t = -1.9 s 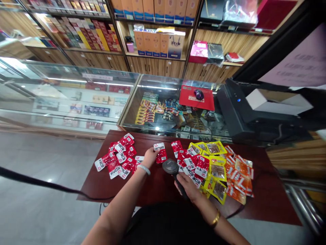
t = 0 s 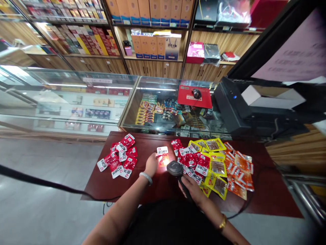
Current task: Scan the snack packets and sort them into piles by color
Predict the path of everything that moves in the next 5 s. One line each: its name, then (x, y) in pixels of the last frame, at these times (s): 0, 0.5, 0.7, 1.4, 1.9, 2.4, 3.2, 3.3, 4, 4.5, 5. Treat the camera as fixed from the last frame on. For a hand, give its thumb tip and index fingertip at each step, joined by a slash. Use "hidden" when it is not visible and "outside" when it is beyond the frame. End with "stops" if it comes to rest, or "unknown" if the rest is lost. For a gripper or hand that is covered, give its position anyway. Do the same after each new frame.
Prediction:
handheld barcode scanner: (175, 169) (168, 172) (164, 171) (171, 165) (175, 165) (172, 166) (132, 173) (134, 172) (147, 168) (160, 162) (160, 162)
red snack packet: (163, 156) (178, 143) (178, 143) (178, 143) (178, 143) (178, 143) hidden hidden hidden hidden hidden
red snack packet: (128, 168) (128, 168) (125, 169) (157, 164) (166, 163) hidden hidden hidden hidden hidden hidden
red snack packet: (116, 168) (116, 168) (116, 168) (116, 168) (116, 168) (116, 168) (119, 168) (126, 171) (143, 163) (154, 157) hidden
left hand: (159, 157)/(158, 159) (154, 157)/(154, 155) (135, 164)/(127, 162) (158, 162)/(154, 159) (169, 163)/(168, 156) (155, 155)/(155, 151) (119, 174)/(115, 175) (123, 177)/(120, 177) unknown
right hand: (182, 177)/(179, 180) (173, 178)/(171, 179) (170, 178)/(168, 179) (177, 173)/(177, 178) (181, 172)/(178, 177) (179, 173)/(178, 178) (138, 176)/(139, 178) (139, 176)/(141, 178) (154, 174)/(154, 176) (165, 170)/(163, 170) (165, 170)/(164, 172)

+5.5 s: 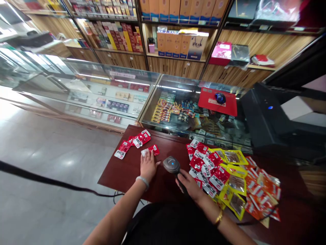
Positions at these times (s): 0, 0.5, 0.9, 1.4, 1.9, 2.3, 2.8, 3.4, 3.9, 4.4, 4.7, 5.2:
handheld barcode scanner: (172, 165) (173, 164) (175, 164) (162, 155) (157, 150) (172, 157) (176, 161) (173, 162) (175, 160) (183, 164) (183, 165) (159, 158)
red snack packet: (151, 151) (160, 157) (163, 157) hidden hidden hidden hidden hidden hidden hidden hidden hidden
red snack packet: (135, 142) (135, 142) (135, 142) (135, 142) (138, 142) (162, 152) hidden hidden hidden hidden hidden hidden
red snack packet: (145, 137) (145, 137) (145, 137) (145, 137) (145, 137) (145, 137) (145, 137) (146, 136) (162, 150) (170, 147) (174, 148) hidden
left hand: (157, 161)/(152, 151) (158, 163)/(154, 157) (162, 163)/(158, 157) (154, 147)/(152, 144) (146, 146)/(141, 140) (161, 157)/(158, 155) unknown
right hand: (178, 174)/(174, 172) (179, 173)/(176, 171) (180, 172)/(178, 174) (168, 163)/(165, 163) (162, 155)/(160, 158) (177, 165)/(176, 169) (182, 170)/(179, 173) (178, 171)/(175, 173) (180, 169)/(178, 172) (189, 174)/(185, 176) (189, 174)/(185, 176) (164, 165)/(162, 166)

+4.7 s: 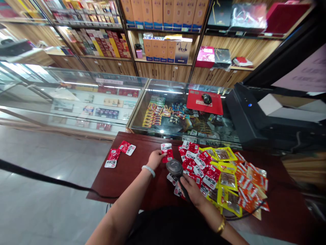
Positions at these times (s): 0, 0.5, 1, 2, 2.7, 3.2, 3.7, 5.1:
handheld barcode scanner: (175, 168) (150, 164) (149, 158) (161, 166) (150, 171) (159, 169) (202, 181) (185, 179)
red snack packet: (127, 148) (127, 148) (143, 161) hidden hidden hidden hidden hidden
red snack packet: (113, 158) (113, 158) (113, 158) (113, 158) (112, 158) (145, 163) (180, 168) (165, 175)
left hand: (168, 154)/(166, 157) (134, 150)/(129, 144) (146, 165)/(148, 159) (169, 166)/(168, 160) (117, 160)/(109, 159) (146, 165)/(143, 164) (184, 177)/(181, 171) (163, 179)/(162, 177)
right hand: (181, 177)/(178, 179) (155, 170)/(154, 172) (154, 164)/(154, 166) (167, 175)/(167, 177) (155, 178)/(155, 177) (166, 179)/(165, 181) (210, 194)/(206, 197) (189, 188)/(185, 188)

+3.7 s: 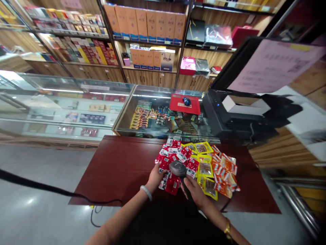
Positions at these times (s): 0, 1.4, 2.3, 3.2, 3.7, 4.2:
handheld barcode scanner: (178, 169) (165, 170) (141, 157) (163, 160) (161, 163) (144, 170)
red snack packet: (162, 163) (150, 171) (129, 155) stops
left hand: (166, 170)/(164, 166) (148, 175)/(147, 174) (128, 158)/(127, 157) (155, 157)/(153, 154) (153, 156)/(151, 153) unknown
right hand: (184, 178)/(182, 182) (168, 176)/(165, 178) (145, 161)/(146, 165) (167, 166)/(167, 170) (165, 169)/(165, 173) (150, 175)/(149, 176)

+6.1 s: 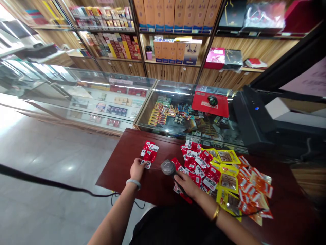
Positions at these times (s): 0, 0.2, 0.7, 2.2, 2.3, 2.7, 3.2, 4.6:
handheld barcode scanner: (168, 167) (176, 165) (187, 165) (171, 175) (177, 174) (196, 170) (203, 172) (179, 170)
red snack packet: hidden hidden (176, 167) (156, 157) (153, 154) (155, 152) stops
red snack packet: hidden hidden hidden hidden hidden hidden (188, 164) (138, 159)
left hand: (146, 161)/(142, 161) (148, 160)/(140, 156) (174, 167)/(172, 160) (154, 157)/(154, 158) (149, 155)/(149, 155) (170, 160)/(167, 157) (187, 163)/(184, 160) (142, 163)/(136, 159)
right hand: (174, 176)/(172, 176) (181, 173)/(179, 176) (193, 173)/(191, 180) (178, 184)/(175, 183) (183, 183)/(179, 182) (202, 180)/(200, 185) (211, 182)/(208, 187) (185, 179)/(182, 181)

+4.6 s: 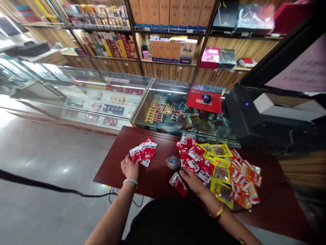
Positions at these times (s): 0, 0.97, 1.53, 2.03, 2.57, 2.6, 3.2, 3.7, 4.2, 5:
handheld barcode scanner: (174, 163) (188, 162) (165, 165) (176, 161) (188, 161) (188, 161) (171, 167) (167, 167) (182, 163) (210, 166)
red snack packet: hidden (174, 165) (155, 162) (140, 154) (138, 156) (138, 156) (138, 156) hidden hidden hidden
red snack packet: (178, 184) (178, 184) (178, 184) (178, 184) (179, 185) (179, 185) (162, 167) (139, 152) hidden hidden
left hand: (139, 159)/(133, 156) (170, 166)/(169, 167) (153, 164)/(152, 166) (143, 159)/(137, 153) (179, 186)/(180, 178) (178, 186)/(178, 177) (166, 170)/(161, 165) (142, 152)/(138, 151) (161, 154)/(160, 149) (192, 155)/(190, 148)
right hand: (180, 171)/(177, 173) (193, 169)/(191, 175) (172, 172)/(169, 170) (182, 168)/(180, 172) (194, 168)/(192, 174) (194, 168)/(192, 174) (177, 173)/(175, 177) (173, 173)/(170, 173) (187, 171)/(184, 175) (216, 174)/(213, 180)

